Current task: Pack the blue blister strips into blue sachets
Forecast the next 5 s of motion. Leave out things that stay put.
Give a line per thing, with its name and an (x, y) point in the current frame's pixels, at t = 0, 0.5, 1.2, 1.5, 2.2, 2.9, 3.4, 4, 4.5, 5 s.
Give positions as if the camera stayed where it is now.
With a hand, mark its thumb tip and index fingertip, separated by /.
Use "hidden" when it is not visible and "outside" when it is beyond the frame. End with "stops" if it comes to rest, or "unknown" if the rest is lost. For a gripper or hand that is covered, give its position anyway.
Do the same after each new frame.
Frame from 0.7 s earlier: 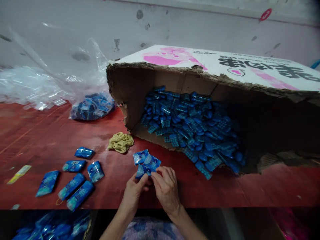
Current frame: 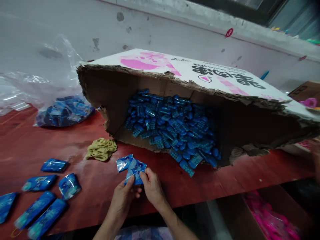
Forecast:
blue printed sachet: (135, 177) (135, 182) (137, 191) (136, 188) (132, 186) (130, 189) (129, 187) (128, 186) (129, 190) (128, 187)
blue blister strip: hidden (169, 156) (164, 162) (164, 162) (148, 189) (147, 189) (145, 192) (143, 192) (143, 195) (140, 189)
left hand: (137, 177)/(138, 179) (132, 180)/(133, 185) (135, 187)/(135, 188) (130, 184)/(132, 190) (127, 181)/(131, 187) (124, 186)/(127, 186) stops
right hand: (141, 173)/(140, 181) (167, 162)/(167, 158) (141, 182)/(141, 173) (151, 171)/(154, 161) (151, 194)/(145, 190) (148, 194)/(140, 191) (145, 197)/(139, 191) (144, 199)/(139, 196) (145, 202)/(140, 199) (145, 198)/(135, 197)

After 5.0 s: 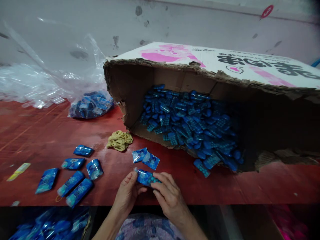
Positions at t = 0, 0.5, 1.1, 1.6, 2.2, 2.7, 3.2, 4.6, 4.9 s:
blue printed sachet: (143, 177) (144, 176) (143, 177) (143, 177) (143, 177) (141, 175) (144, 174) (110, 173) (107, 160)
left hand: (140, 174)/(141, 175) (140, 173)/(141, 175) (139, 173)/(140, 175) (139, 173)/(140, 174) (139, 174)/(141, 174) (143, 175)/(143, 173) (144, 173)/(146, 176) (100, 178)/(114, 173) (118, 179)/(123, 174)
right hand: (159, 190)/(150, 187) (158, 189)/(151, 185) (156, 189)/(148, 187) (156, 189)/(148, 186) (155, 189)/(147, 177) (152, 190)/(147, 179) (152, 190)/(153, 180) (148, 184)/(147, 169) (156, 164)/(154, 165)

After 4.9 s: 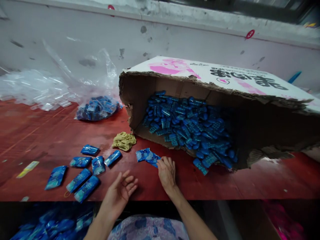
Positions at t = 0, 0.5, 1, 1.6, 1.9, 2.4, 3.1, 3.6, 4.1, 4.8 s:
blue printed sachet: (154, 160) (149, 166) (150, 172) (150, 176) (150, 175) (148, 176) (147, 174) (145, 178) (152, 182) (150, 178)
blue blister strip: hidden hidden (201, 165) (193, 162) (174, 165) (165, 170) (164, 171) (155, 183) hidden hidden
left hand: (125, 174)/(128, 170) (152, 170)/(151, 172) (155, 171)/(153, 171) (149, 176)/(149, 179) (146, 175)/(149, 181) (148, 174)/(150, 176) (147, 174)/(148, 174) (147, 176)/(150, 173) (152, 184)/(156, 180) (153, 179)/(157, 176)
right hand: (159, 162)/(156, 164) (156, 172)/(155, 165) (157, 169)/(154, 173) (192, 164)/(192, 158) (174, 163)/(174, 155) (168, 172)/(168, 162) (165, 176)/(167, 165) (158, 187)/(156, 174) (157, 197)/(159, 165) (159, 185)/(159, 164)

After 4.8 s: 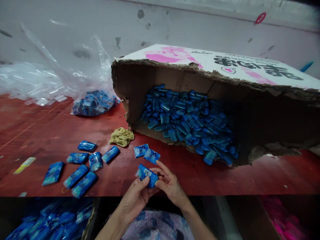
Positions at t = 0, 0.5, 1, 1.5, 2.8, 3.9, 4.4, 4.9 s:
blue printed sachet: (147, 176) (147, 176) (146, 176) (144, 176) (102, 147) stops
blue printed sachet: hidden hidden hidden hidden (152, 161) (151, 167) (151, 167) (150, 171)
blue blister strip: hidden hidden hidden hidden hidden hidden (172, 134) (175, 145)
left hand: (150, 177)/(155, 174) (150, 176)/(156, 176) (150, 179)/(156, 175) (150, 180)/(155, 176) (148, 150)/(147, 145) (156, 168)/(154, 169) (154, 167)/(152, 169) (148, 170)/(149, 174)
right hand: (156, 183)/(157, 162) (155, 186)/(155, 162) (155, 182)/(154, 164) (150, 189)/(150, 166) (158, 159)/(155, 162) (157, 164)/(157, 169) (166, 145)/(166, 141) (174, 146)/(175, 137)

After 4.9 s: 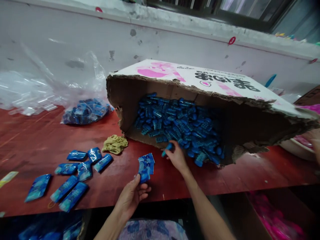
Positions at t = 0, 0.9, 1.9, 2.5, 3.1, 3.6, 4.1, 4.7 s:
blue printed sachet: (144, 177) (142, 178) (141, 178) (142, 179) (144, 179) (145, 182) (146, 181) (83, 180)
blue blister strip: (167, 149) (159, 173) (148, 184) (150, 184) hidden hidden hidden hidden
left hand: (142, 175)/(142, 180) (142, 178)/(143, 180) (141, 177)/(140, 177) (146, 178)/(146, 180) (146, 177)/(148, 178) (146, 181)/(151, 176) (145, 179)/(150, 179) (135, 177)/(136, 174)
right hand: (167, 151)/(167, 142) (160, 180)/(162, 165) (153, 185)/(153, 180) (151, 185)/(151, 180) (151, 185)/(155, 178) (149, 195)/(154, 168) (146, 194)/(150, 168) (152, 166)/(148, 167)

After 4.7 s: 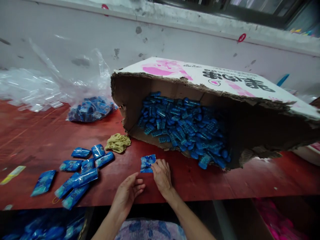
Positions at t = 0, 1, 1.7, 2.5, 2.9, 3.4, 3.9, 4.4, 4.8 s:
blue printed sachet: (148, 165) (141, 172) (142, 174) (151, 169) (152, 172) (150, 175) (147, 174) (147, 176) (145, 179)
blue blister strip: hidden hidden hidden hidden hidden (192, 164) (163, 177) (163, 177) (165, 174)
left hand: (138, 177)/(138, 175) (139, 173)/(137, 174) (137, 167)/(137, 174) unknown
right hand: (154, 166)/(151, 167) (151, 167)/(150, 160) (155, 167)/(156, 158) (156, 165)/(152, 171) (176, 161)/(176, 163) (193, 166)/(194, 159) (162, 178)/(162, 171) (164, 177)/(163, 172) (165, 176)/(162, 169)

